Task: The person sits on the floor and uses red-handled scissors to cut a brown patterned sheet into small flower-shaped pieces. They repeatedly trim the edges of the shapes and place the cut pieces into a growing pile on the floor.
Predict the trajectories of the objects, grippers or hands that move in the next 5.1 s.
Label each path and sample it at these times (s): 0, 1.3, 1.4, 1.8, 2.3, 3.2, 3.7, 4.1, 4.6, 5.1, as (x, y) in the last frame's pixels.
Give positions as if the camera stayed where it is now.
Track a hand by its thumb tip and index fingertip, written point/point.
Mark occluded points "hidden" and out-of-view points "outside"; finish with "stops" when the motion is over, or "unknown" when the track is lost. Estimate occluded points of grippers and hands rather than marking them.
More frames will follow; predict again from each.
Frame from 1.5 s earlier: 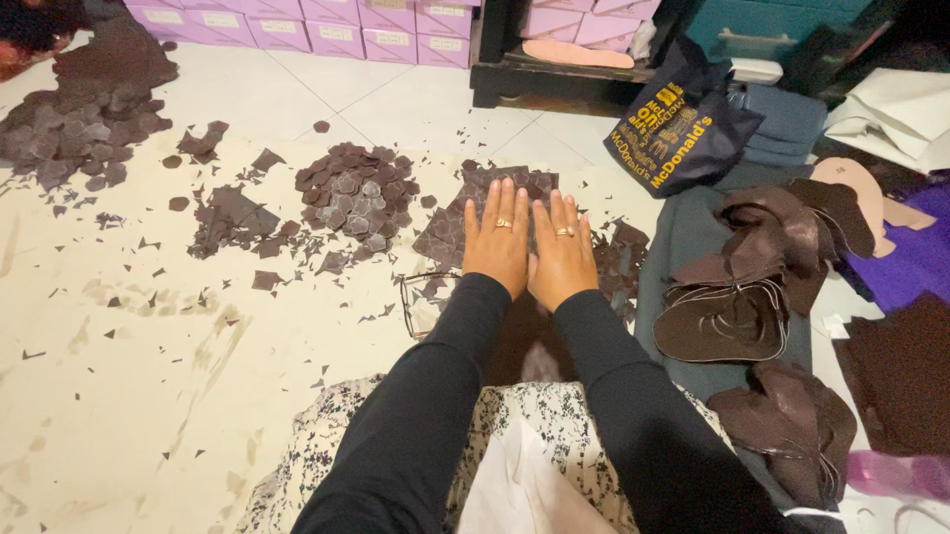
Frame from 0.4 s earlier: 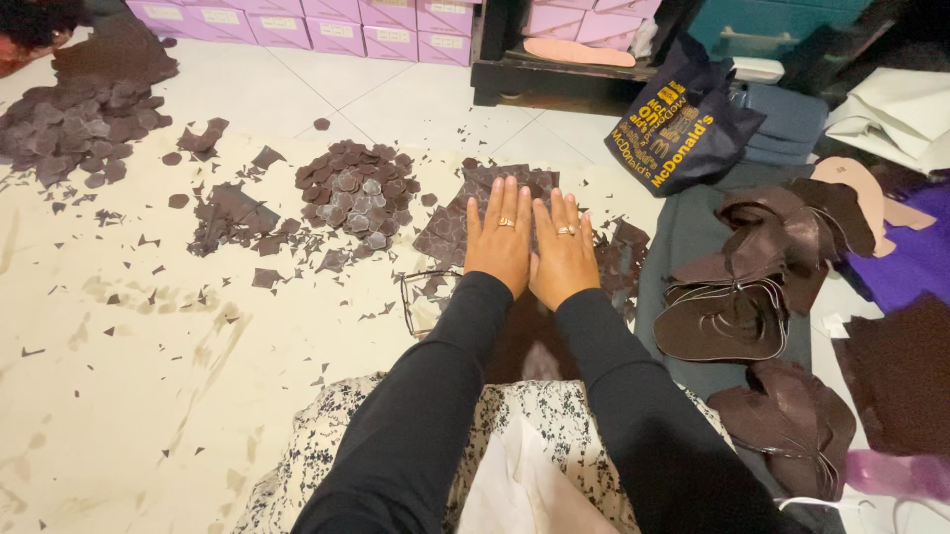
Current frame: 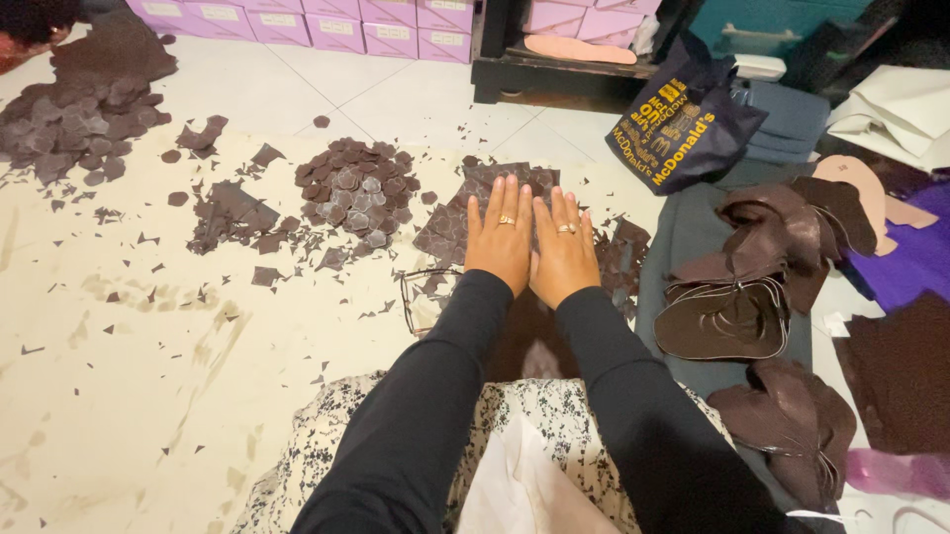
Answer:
dark-framed eyeglasses: (422, 297) (422, 297) (422, 297) (424, 315) (493, 235) (636, 348) hidden hidden hidden hidden
left hand: (527, 237)/(527, 179) (482, 339)/(476, 317) (469, 336)/(457, 310) (423, 352)/(415, 333) (491, 286)/(495, 272) (497, 324)/(474, 314) (454, 353)/(450, 347) (441, 338)/(432, 334) (487, 311)/(490, 303) (485, 314)/(489, 302)
right hand: (533, 247)/(536, 190) (479, 322)/(471, 284) (480, 323)/(469, 287) (478, 328)/(481, 308) (461, 238)/(478, 229) (630, 379)/(647, 339) (624, 473)/(637, 439) (619, 475)/(630, 447) (625, 489)/(633, 469) (629, 467)/(631, 454)

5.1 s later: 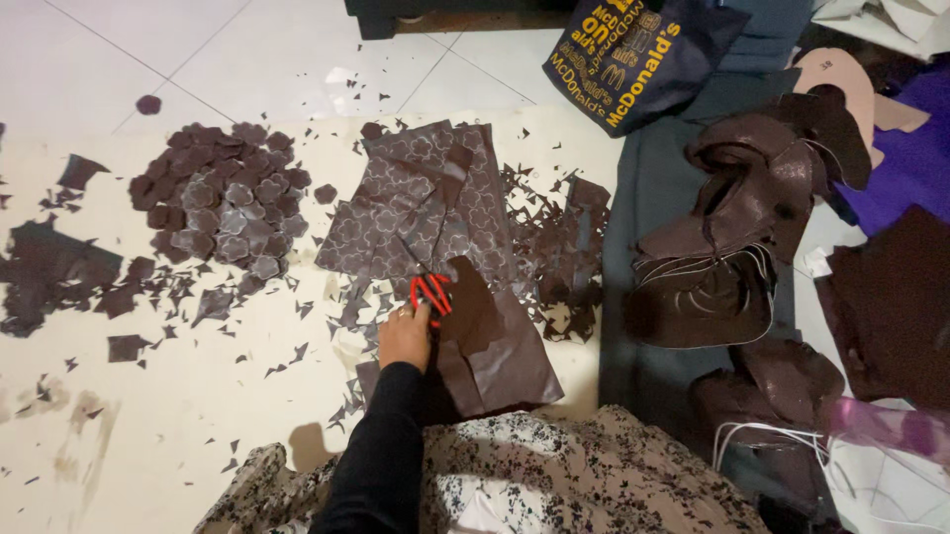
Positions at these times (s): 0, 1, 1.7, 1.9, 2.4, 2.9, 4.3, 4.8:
red-handled scissors: (423, 276) (559, 288) (550, 248) (555, 246) (590, 211) (632, 236) (587, 227) (599, 185)
brown sheet with flower outlines: (463, 211) (463, 211) (463, 211) (463, 211) (463, 211) (463, 211) (479, 224) (474, 228)
left hand: (427, 314)/(430, 297) (555, 270)/(570, 251) (568, 278)/(583, 259) (589, 298)/(603, 274) (534, 283)/(562, 249) (445, 368)/(420, 323) (451, 240)/(457, 221) (422, 228)/(461, 182)
right hand: (607, 450)/(607, 428) (586, 206)/(537, 229) (581, 228)/(529, 241) (589, 216)/(541, 235) (585, 223)/(566, 213) (614, 227)/(595, 261) (568, 207)/(555, 240) (521, 202)/(551, 187)

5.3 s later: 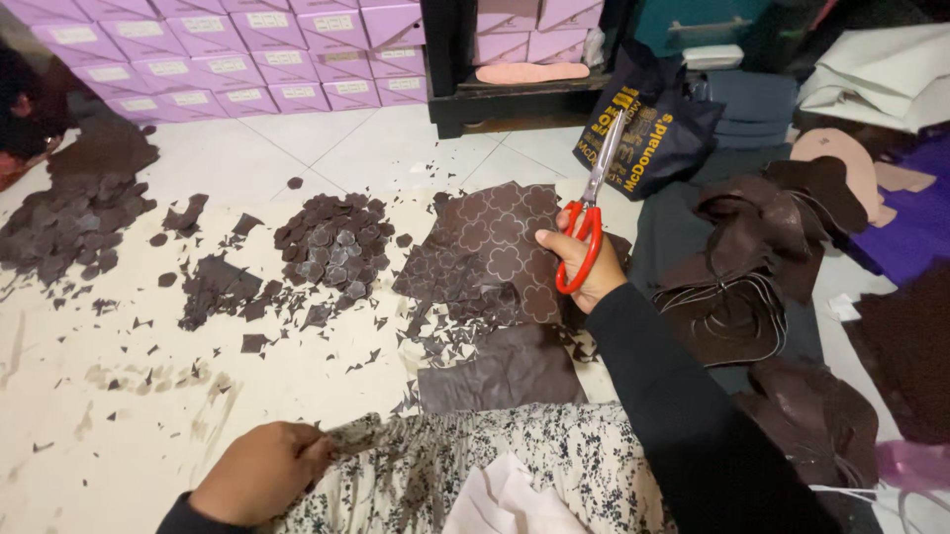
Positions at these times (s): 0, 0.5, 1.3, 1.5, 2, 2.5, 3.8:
red-handled scissors: (588, 208) (592, 203) (602, 201) (599, 197) (585, 207) (608, 230) (535, 289)
brown sheet with flower outlines: (508, 246) (502, 250) (502, 252) (491, 253) (469, 245) (475, 284) (460, 324)
left hand: (331, 446)/(323, 457) (315, 440)/(308, 445) (205, 342)/(207, 335) (371, 304)/(331, 267) (436, 231)/(438, 215) (456, 280)/(464, 262) (450, 228)/(464, 228)
right hand: (542, 237)/(562, 226) (541, 237)/(564, 221) (546, 237)/(569, 222) (542, 234)/(562, 222) (532, 246)/(556, 240) (557, 266)/(582, 251) (513, 314)/(506, 307)

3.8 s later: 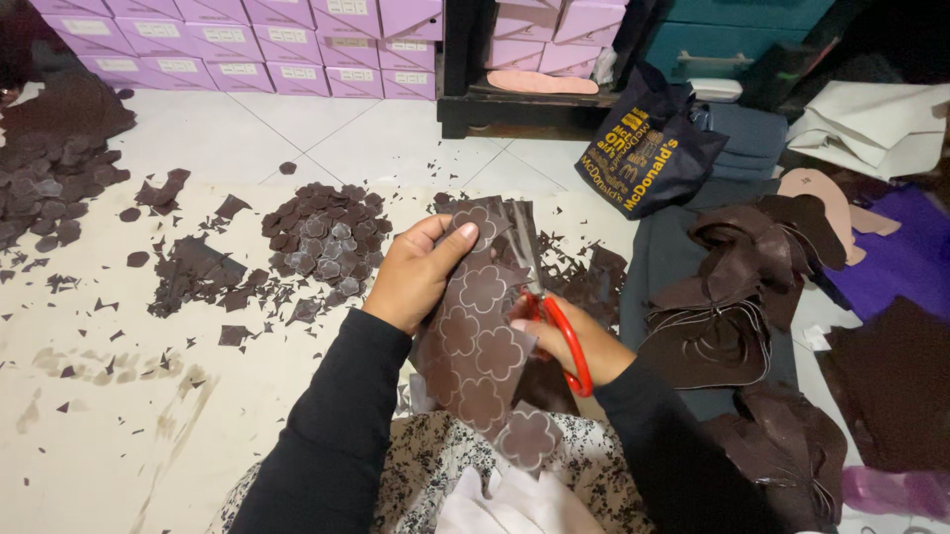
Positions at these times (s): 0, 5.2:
brown sheet with flower outlines: (482, 334) (529, 330)
left hand: (470, 232)/(482, 233) (497, 238)/(504, 245)

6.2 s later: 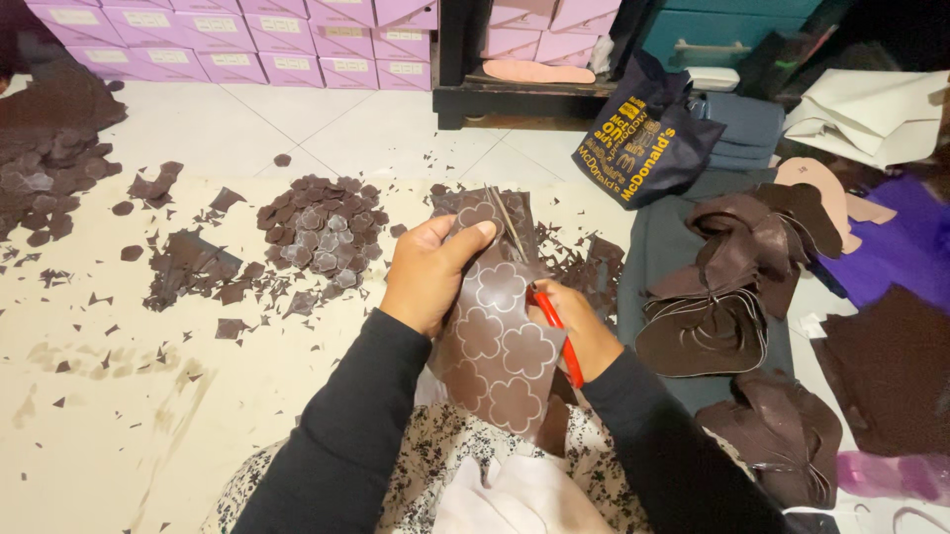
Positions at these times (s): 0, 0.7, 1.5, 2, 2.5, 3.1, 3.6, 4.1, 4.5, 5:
brown sheet with flower outlines: (497, 329) (484, 330) (468, 331) (473, 289) (444, 252) (431, 199) (429, 243) (403, 234) (416, 242) (410, 245)
left hand: (487, 230)/(497, 226) (485, 234)/(493, 234) (482, 240)/(491, 239) (502, 244)/(507, 269) (478, 237)/(488, 215) (473, 220)/(468, 223) (494, 226)/(492, 221) (486, 224)/(483, 230) (496, 230)/(498, 242) (491, 228)/(497, 234)
right hand: (524, 313)/(512, 305) (525, 310)/(525, 309) (525, 311)/(534, 322) (525, 301)/(547, 305) (522, 299)/(521, 310) (505, 303)/(512, 316) (507, 307)/(507, 321) (504, 306)/(507, 321) (508, 303)/(498, 317) (508, 300)/(507, 320)

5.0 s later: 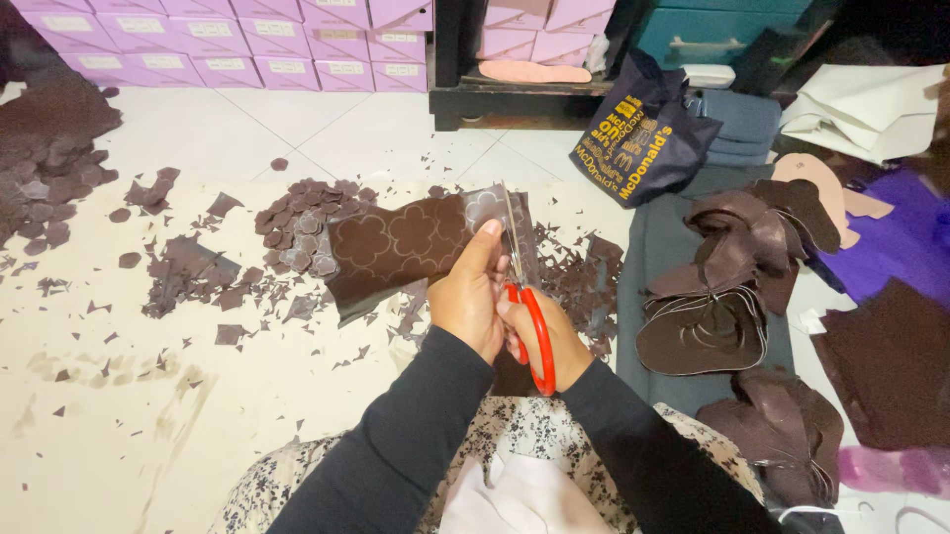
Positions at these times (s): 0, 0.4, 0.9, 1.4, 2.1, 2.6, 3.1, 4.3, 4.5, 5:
red-handled scissors: (522, 289) (520, 288) (519, 289) (522, 290) (565, 264) (543, 287) (542, 295) (539, 293) stops
brown sheet with flower outlines: (408, 248) (399, 247) (401, 244) (398, 247) (487, 222) (484, 282) (477, 330) (485, 343) (488, 336) (505, 335)
left hand: (489, 230)/(495, 236) (486, 228)/(494, 233) (490, 231)/(492, 238) (487, 231)/(492, 234) (535, 263)/(545, 289) (488, 220)/(479, 220) (501, 238)/(501, 239) (492, 232)/(501, 231) (494, 229)/(500, 228) (496, 225)/(502, 225)
right hand: (507, 302)/(506, 322) (506, 306)/(505, 316) (503, 306)/(503, 315) (506, 303)/(502, 312) (545, 279)/(552, 278) (532, 309)/(537, 313) (528, 326)/(509, 297) (526, 318)/(506, 293) (528, 316)/(505, 285) (533, 312)/(516, 307)

